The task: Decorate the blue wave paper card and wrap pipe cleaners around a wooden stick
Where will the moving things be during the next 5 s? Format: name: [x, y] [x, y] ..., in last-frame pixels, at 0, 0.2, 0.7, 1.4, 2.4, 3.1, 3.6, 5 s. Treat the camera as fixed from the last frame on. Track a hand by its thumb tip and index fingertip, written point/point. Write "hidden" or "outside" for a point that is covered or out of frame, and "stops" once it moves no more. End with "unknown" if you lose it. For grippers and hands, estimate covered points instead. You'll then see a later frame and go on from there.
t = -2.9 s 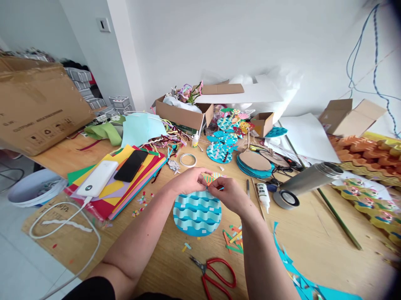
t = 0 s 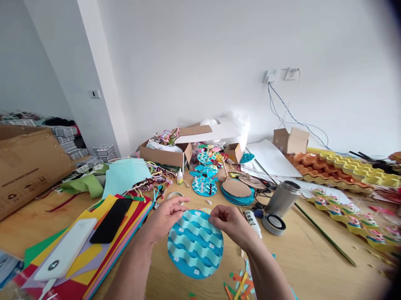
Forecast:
round blue wave paper card: [195, 242] [196, 244] [198, 264] [197, 263] [196, 238] [201, 232] [196, 217] [199, 213]
left hand: [186, 213]/[191, 200] [186, 213]/[190, 200] [192, 231]/[197, 212] [191, 229]/[194, 214] [185, 200]/[191, 203] [188, 222]/[189, 202] [187, 214]/[183, 197] [179, 199]/[193, 199]
right hand: [210, 220]/[213, 223] [210, 220]/[213, 223] [207, 235]/[212, 237] [209, 233]/[207, 234] [212, 217]/[209, 216] [214, 211]/[213, 209] [213, 212]/[208, 199] [213, 209]/[211, 200]

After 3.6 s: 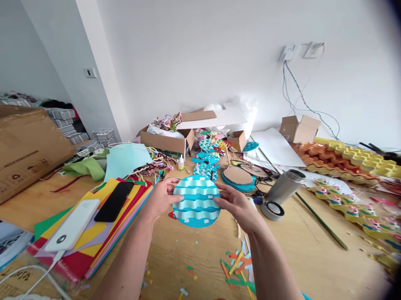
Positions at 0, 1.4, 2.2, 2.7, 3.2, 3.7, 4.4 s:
round blue wave paper card: [196, 201] [200, 197] [194, 196] [188, 188] stops
left hand: [187, 198]/[183, 182] [180, 184]/[194, 184] [173, 177]/[208, 185] [170, 175]/[195, 174] [165, 180]/[195, 180] stops
right hand: [214, 197]/[210, 185] [214, 194]/[212, 186] [207, 195]/[203, 189] [214, 187]/[216, 186] [181, 206]/[186, 221] stops

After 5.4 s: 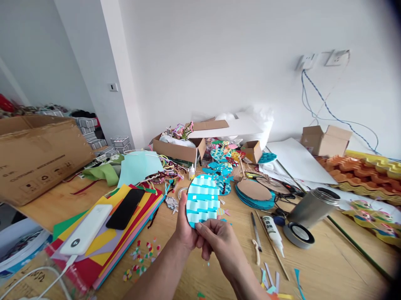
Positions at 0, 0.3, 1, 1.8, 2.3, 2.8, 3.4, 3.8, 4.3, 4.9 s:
round blue wave paper card: [203, 202] [203, 201] [203, 202] [203, 203] [201, 201] [201, 200] [202, 203] [201, 206] [222, 229] [227, 206]
left hand: [182, 192]/[210, 197] [183, 192]/[211, 198] [183, 192]/[211, 199] [184, 192]/[209, 202] [183, 191]/[209, 197] [184, 190]/[205, 195] [186, 191]/[207, 201] [181, 186]/[215, 192] [199, 194]/[241, 215] [209, 202]/[210, 200]
right hand: [194, 221]/[199, 239] [195, 221]/[199, 239] [195, 221]/[200, 239] [196, 221]/[200, 239] [193, 221]/[197, 238] [197, 221]/[195, 227] [198, 218]/[197, 228] [235, 208]/[236, 200] [243, 205]/[239, 209] [250, 202]/[248, 202]

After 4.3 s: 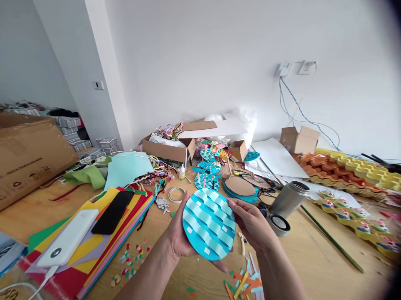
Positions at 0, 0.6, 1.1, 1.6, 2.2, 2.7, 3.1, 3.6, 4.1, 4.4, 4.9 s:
round blue wave paper card: [209, 224] [214, 202] [205, 223] [207, 222] [208, 223] [210, 221] [211, 220] [211, 219] [212, 221] stops
left hand: [188, 193]/[226, 209] [197, 199]/[199, 198] [198, 208]/[202, 209] [201, 211]/[206, 213] [202, 212]/[207, 214] [204, 212]/[208, 215] [203, 212]/[208, 214] [203, 213]/[208, 216] [204, 213]/[209, 217] [204, 213]/[209, 216] [202, 212]/[208, 213]
right hand: [228, 200]/[225, 204] [235, 197]/[233, 197] [209, 209]/[205, 212] [209, 211]/[204, 217] [210, 211]/[207, 218] stops

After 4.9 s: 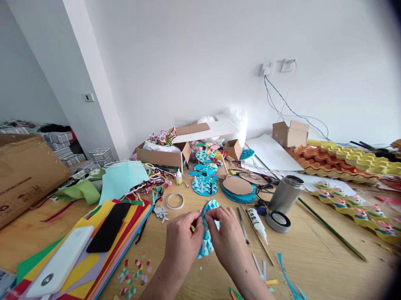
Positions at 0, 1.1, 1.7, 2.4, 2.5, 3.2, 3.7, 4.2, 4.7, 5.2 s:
round blue wave paper card: [209, 228] [209, 232] [206, 233] [202, 225] [201, 226] [202, 226] [208, 232] [203, 203] [207, 203] [207, 201]
left hand: [198, 218]/[205, 218] [200, 219]/[207, 220] [196, 217]/[203, 219] [191, 212]/[192, 209] [191, 213]/[192, 209] [192, 212]/[192, 210] [196, 213]/[199, 213] [182, 198]/[183, 196] [188, 202]/[186, 197] [198, 211]/[200, 202]
right hand: [208, 215]/[206, 224] [209, 217]/[209, 227] [209, 219]/[210, 228] outside outside outside [280, 255]/[274, 262] [220, 215]/[217, 216] [201, 221]/[195, 225] [205, 217]/[200, 223]

